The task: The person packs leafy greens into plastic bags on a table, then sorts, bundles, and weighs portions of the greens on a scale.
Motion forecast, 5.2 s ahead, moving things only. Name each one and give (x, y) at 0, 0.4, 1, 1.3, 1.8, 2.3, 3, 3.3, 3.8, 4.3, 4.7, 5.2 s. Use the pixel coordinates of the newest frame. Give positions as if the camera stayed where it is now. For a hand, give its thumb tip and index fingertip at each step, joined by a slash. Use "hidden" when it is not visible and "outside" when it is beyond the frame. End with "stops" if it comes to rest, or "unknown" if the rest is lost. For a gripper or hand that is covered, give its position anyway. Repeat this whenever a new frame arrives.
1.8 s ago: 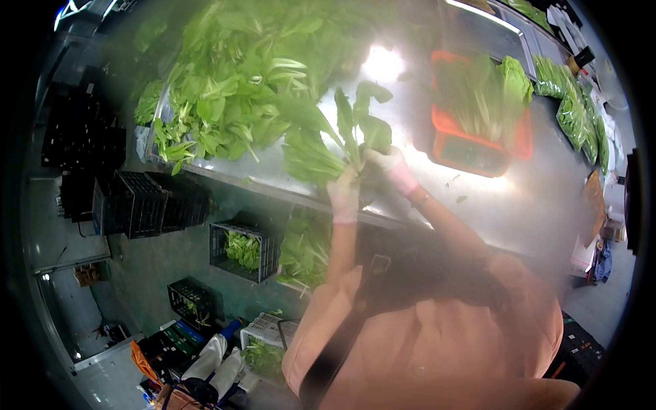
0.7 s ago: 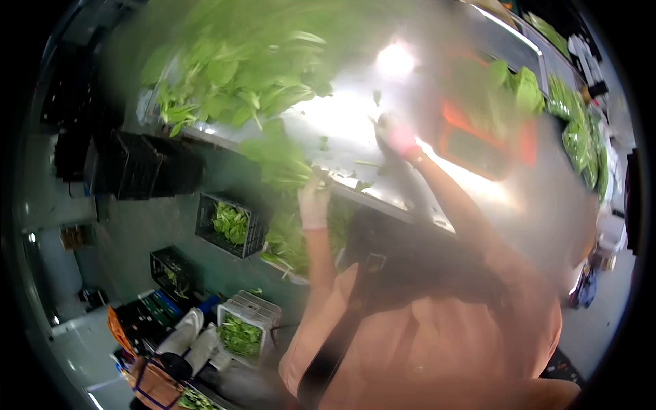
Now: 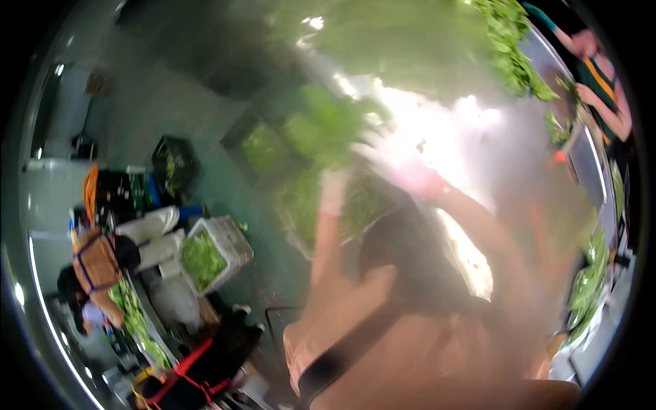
bunch of leafy greens: (326, 125) (253, 121) hidden hidden hidden hidden hidden hidden hidden hidden hidden hidden
bunch of leafy greens: hidden hidden (428, 71) (443, 97) (454, 125) (449, 104) (272, 97) (249, 144) hidden hidden hidden hidden
large pile of leafy greens: (410, 41) (410, 41) (410, 41) (410, 41) (410, 41) (410, 41) (410, 41) (410, 41) (431, 5) (444, 8) (420, 21) (420, 17)
left hand: (351, 162)/(351, 159) (293, 91)/(290, 86) (418, 80)/(414, 78) (436, 123)/(429, 109) (435, 151)/(434, 143) (427, 110)/(431, 93) (279, 114)/(264, 113) (276, 85)/(255, 86) (381, 18)/(346, 6) (400, 34)/(390, 27) (355, 22)/(329, 23) outside/(318, 3)
right hand: (371, 160)/(360, 147) (426, 158)/(428, 144) (428, 91)/(431, 92) (443, 128)/(445, 126) (450, 159)/(451, 158) (472, 145)/(476, 132) (440, 210)/(442, 194) (441, 195)/(441, 189) (451, 182)/(450, 174) (459, 170)/(455, 166) (492, 123)/(483, 119) (483, 73)/(473, 76)

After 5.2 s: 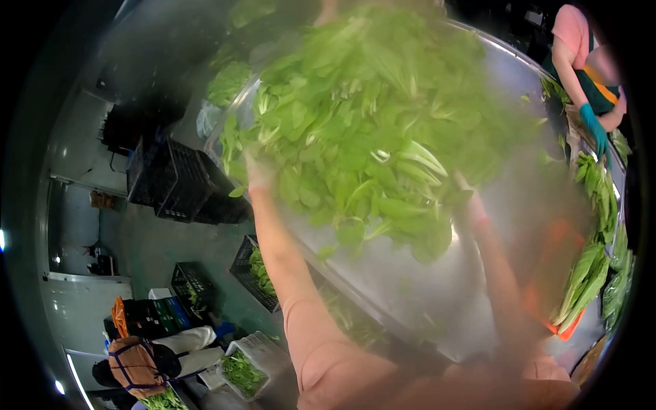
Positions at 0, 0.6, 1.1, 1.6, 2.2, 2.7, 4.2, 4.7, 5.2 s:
large pile of leafy greens: (364, 138) (382, 135) (387, 127) (406, 111) (410, 136) stops
broad-leaved bok choy bunch: hidden hidden hidden (373, 182) (372, 234) stops
long bok choy head: hidden hidden hidden hidden hidden (440, 288) (467, 272) (491, 279) (490, 278)
left hand: (254, 145)/(261, 139) (273, 138)/(276, 141) (317, 148)/(325, 148) (409, 171)/(411, 171) (405, 268)/(403, 259) (421, 293)/(421, 270) (434, 322)/(428, 307) (394, 320)/(394, 314) (450, 328)/(448, 320)
right hand: (456, 174)/(447, 176) (448, 172)/(443, 168) (454, 165)/(445, 170) (510, 142)/(513, 152) (455, 220)/(462, 208) (456, 292)/(449, 276) (437, 324)/(449, 304) (469, 311)/(465, 301) (460, 329)/(462, 307)

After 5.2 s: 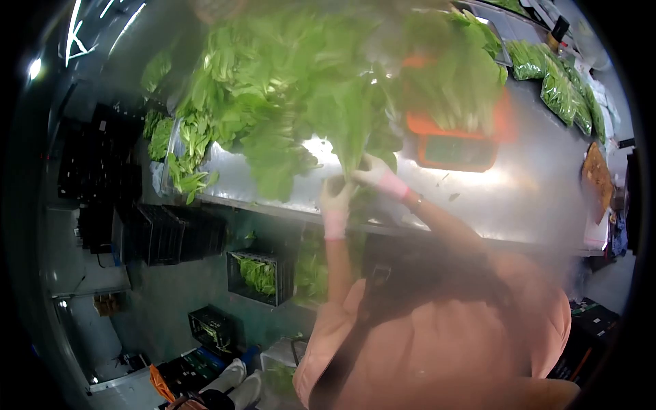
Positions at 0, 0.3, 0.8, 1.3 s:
long bok choy head: (346, 125) (339, 125) (344, 135) (384, 116)
dark green bok choy leaves: (384, 146) (384, 146) (384, 146) (363, 182)
left hand: (352, 183)/(347, 179) (350, 184)/(350, 177) (332, 192)/(332, 192) (350, 207)/(330, 191)
right hand: (353, 174)/(349, 162) (349, 175)/(347, 162) (344, 182)/(342, 174) (377, 151)/(379, 137)

